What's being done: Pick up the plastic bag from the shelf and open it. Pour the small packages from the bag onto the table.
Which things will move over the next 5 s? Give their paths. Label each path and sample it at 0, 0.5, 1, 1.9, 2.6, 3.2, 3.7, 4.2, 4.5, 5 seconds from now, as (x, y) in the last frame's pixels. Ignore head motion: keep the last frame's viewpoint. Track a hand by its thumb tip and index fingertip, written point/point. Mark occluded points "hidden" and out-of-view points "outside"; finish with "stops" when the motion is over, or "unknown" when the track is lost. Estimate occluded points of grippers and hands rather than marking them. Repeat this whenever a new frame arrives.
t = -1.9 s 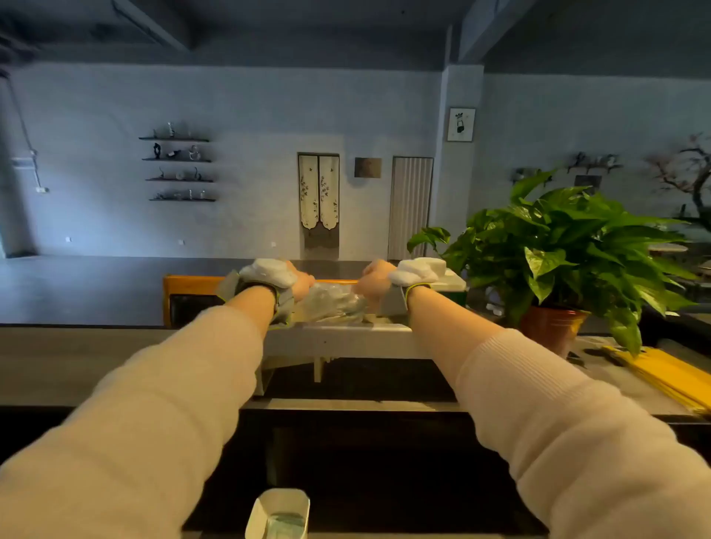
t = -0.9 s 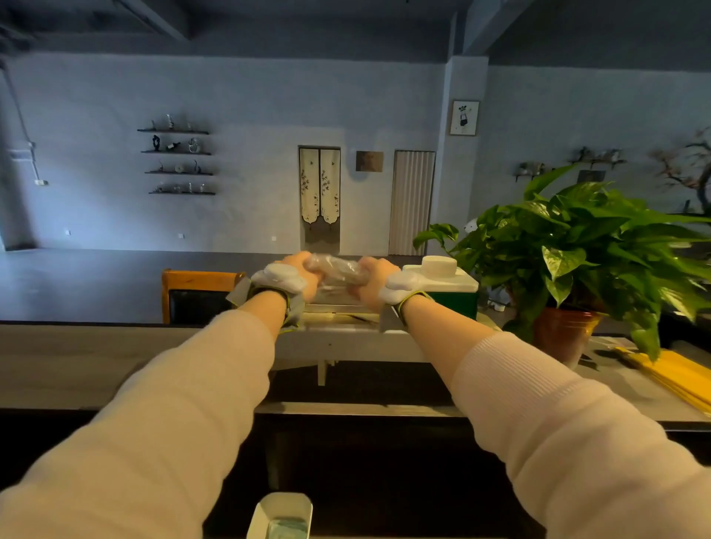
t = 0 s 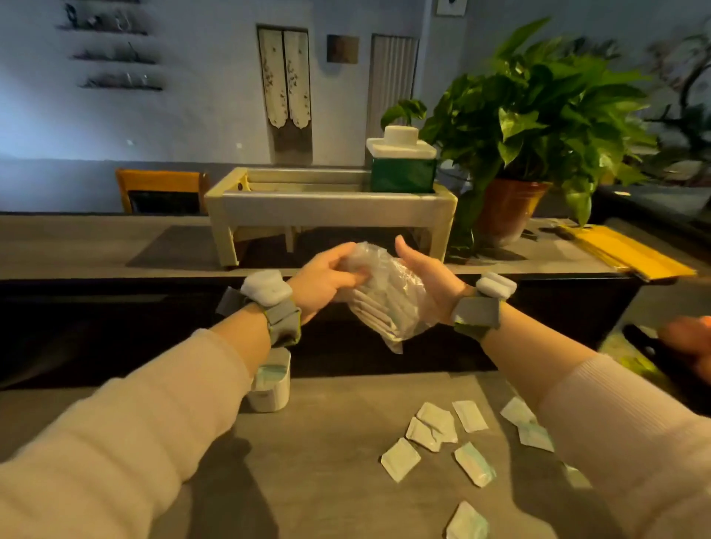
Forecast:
clear plastic zip bag: (386, 295) (383, 377) (378, 385) (373, 379) (391, 377) (401, 354) (396, 374) (414, 374) (407, 375) (384, 363)
left hand: (362, 278)/(371, 253) (370, 365)/(382, 348) (351, 389)/(364, 399) (346, 376)/(348, 378) (360, 368)/(347, 355) (369, 344)/(356, 328) (386, 349)/(383, 333) (417, 336)/(406, 321) (404, 345)/(397, 324) (388, 328)/(388, 325)
right hand: (399, 238)/(370, 271) (397, 370)/(389, 362) (382, 350)/(391, 357) (416, 337)/(416, 338) (450, 347)/(437, 349) (444, 346)/(430, 349) (432, 335)/(437, 325) (419, 345)/(419, 340) (412, 352)/(411, 333) (410, 337)/(409, 337)

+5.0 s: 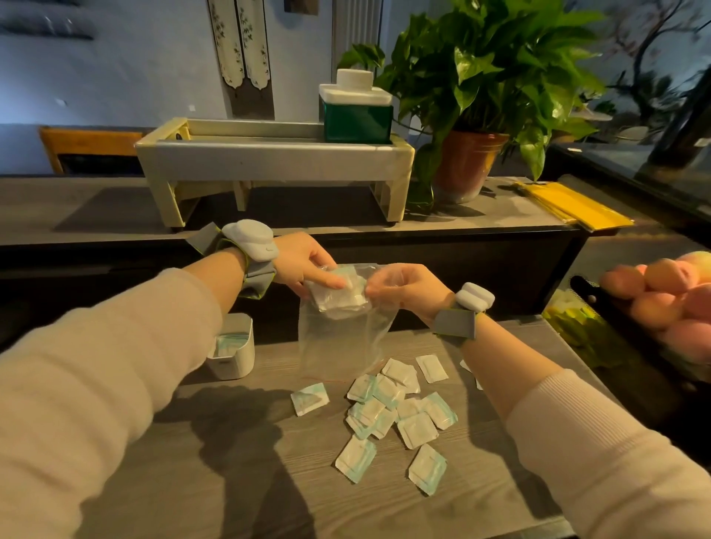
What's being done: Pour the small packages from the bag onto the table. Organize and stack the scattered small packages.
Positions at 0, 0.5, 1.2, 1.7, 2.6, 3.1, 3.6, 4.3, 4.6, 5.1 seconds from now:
clear plastic zip bag: (344, 319) (348, 322) (326, 316) (340, 346) (377, 327) stops
stack of small white and teal packets: hidden hidden hidden hidden hidden (313, 403) (299, 436) (320, 415) (312, 417) (298, 423)
left hand: (344, 282)/(346, 280) (336, 274)/(342, 275) (317, 244)/(326, 250) (290, 310)/(302, 320) (309, 369)/(318, 369) (310, 409)/(312, 392) (303, 436)/(292, 424) (313, 390)/(335, 399) (314, 408)/(321, 404) (303, 408)/(314, 406)
right hand: (367, 289)/(367, 291) (363, 288)/(364, 287) (357, 314)/(355, 307) (379, 348)/(388, 357) (406, 333)/(424, 333) (343, 405)/(339, 391) (336, 442)/(344, 409) (318, 413)/(331, 407) (337, 425)/(340, 419) (356, 466)/(353, 452)

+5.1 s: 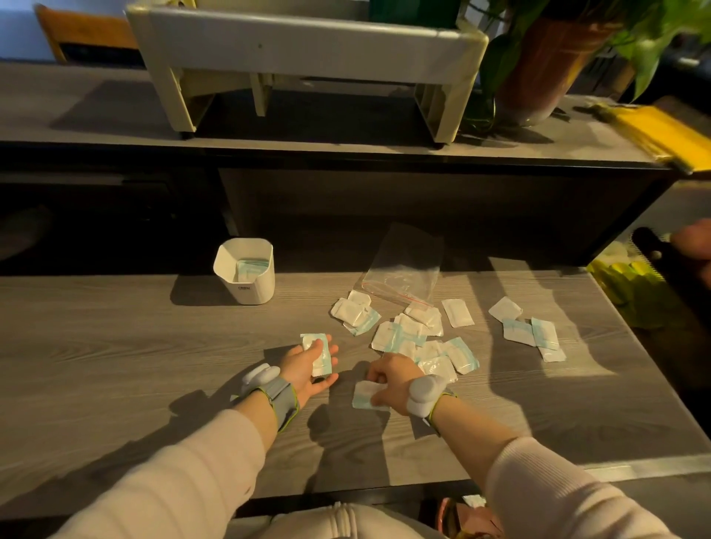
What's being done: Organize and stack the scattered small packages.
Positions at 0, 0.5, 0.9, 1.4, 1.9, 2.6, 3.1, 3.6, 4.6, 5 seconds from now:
stack of small white and teal packets: (318, 353) (338, 359) (333, 359) (335, 360) (343, 368) (331, 364) (324, 367) (349, 366) (346, 365) (371, 329)
left hand: (323, 341)/(334, 339) (320, 326)/(352, 341) (341, 351)/(351, 343) (343, 349)/(351, 345) (339, 341)/(357, 353) (334, 356)/(344, 354) (331, 357)/(338, 355) (341, 339)/(360, 349) (357, 364)/(354, 353) (358, 317)/(373, 314)
right hand: (373, 399)/(370, 386) (350, 358)/(360, 352) (380, 332)/(386, 337) (398, 388)/(397, 352) (388, 343)/(379, 338) (386, 342)/(387, 323) (379, 373)/(384, 346) (353, 348)/(361, 337) (408, 381)/(404, 365) (384, 317)/(392, 305)

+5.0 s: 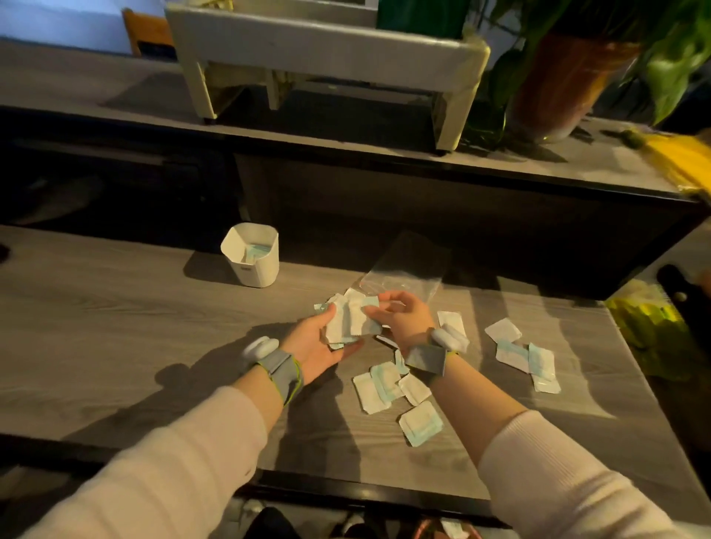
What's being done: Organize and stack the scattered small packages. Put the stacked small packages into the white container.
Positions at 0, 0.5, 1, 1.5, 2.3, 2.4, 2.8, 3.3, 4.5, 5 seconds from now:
stack of small white and teal packets: (348, 319) (305, 259) (242, 212) (235, 216) (242, 252) (242, 252) (244, 253) (253, 253) stops
left hand: (338, 306)/(354, 306) (298, 244)/(309, 250) (236, 197)/(239, 207) (222, 214)/(220, 209) (230, 234)/(230, 234) (229, 234)/(231, 233) (225, 229)/(222, 226) (291, 265)/(298, 262) (364, 395)/(356, 375) (355, 389)/(348, 379)
right hand: (363, 310)/(374, 301) (310, 252)/(310, 268) (246, 216)/(244, 219) (239, 215)/(245, 202) (248, 248)/(249, 246) (247, 243)/(249, 244) (248, 243)/(252, 237) (319, 273)/(319, 265) (393, 396)/(398, 378) (395, 365)/(398, 376)

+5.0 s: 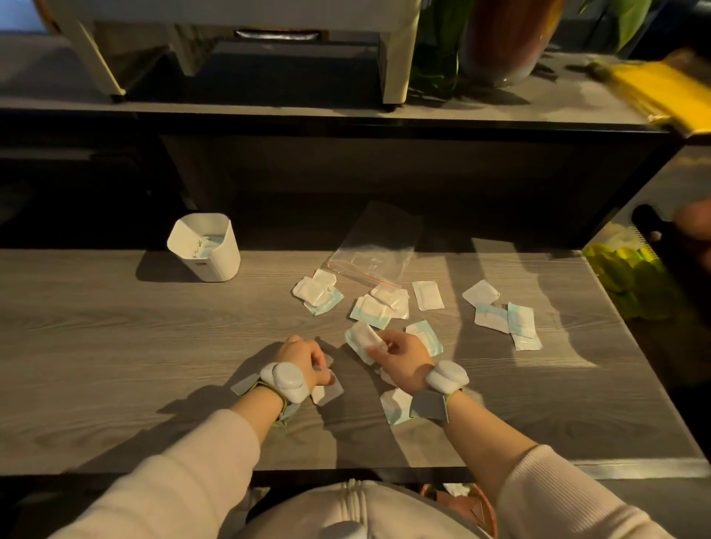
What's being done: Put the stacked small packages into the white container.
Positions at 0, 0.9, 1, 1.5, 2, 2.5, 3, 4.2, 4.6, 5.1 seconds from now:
stack of small white and teal packets: (327, 385) (359, 320) (356, 321) (360, 330) (337, 342) (363, 359) (350, 352) (350, 346) (342, 351) (352, 358)
left hand: (333, 377)/(324, 368) (352, 323)/(348, 305) (352, 324)/(346, 303) (367, 318)/(372, 309) (349, 329)/(356, 320) (352, 319)/(385, 340) (353, 335)/(367, 335) (357, 332)/(369, 330) (348, 343)/(357, 336) (350, 337)/(366, 337)
right hand: (371, 347)/(376, 358) (380, 313)/(373, 305) (387, 309)/(392, 299) (375, 330)/(384, 337) (391, 377)/(401, 349) (382, 332)/(376, 323) (371, 332)/(369, 338) (357, 343)/(364, 339) (390, 407)/(392, 378) (389, 346)/(388, 350)

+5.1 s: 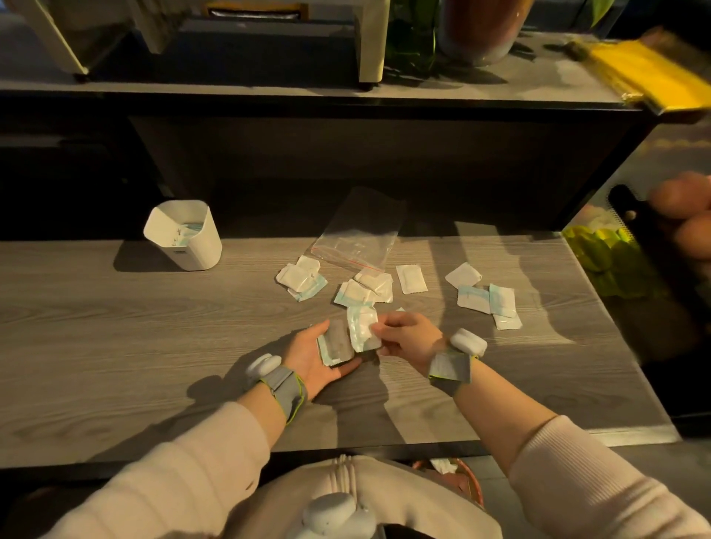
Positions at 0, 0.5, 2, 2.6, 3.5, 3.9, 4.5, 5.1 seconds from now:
stack of small white and teal packets: (336, 342) (336, 338) (169, 224) (155, 194) (166, 229) (168, 236) (177, 233) (186, 230)
left hand: (333, 321)/(349, 322) (334, 322)/(349, 321) (171, 216)/(180, 219) (128, 193)/(137, 191) (152, 225)/(159, 216) (147, 224)/(157, 217) (188, 210)/(190, 212) (302, 334)/(315, 309)
right hand: (371, 329)/(370, 332) (358, 314)/(370, 320) (166, 225)/(197, 216) (155, 200)/(166, 189) (170, 234)/(177, 236) (172, 229)/(179, 231) (257, 220)/(254, 221) (328, 325)/(316, 316)

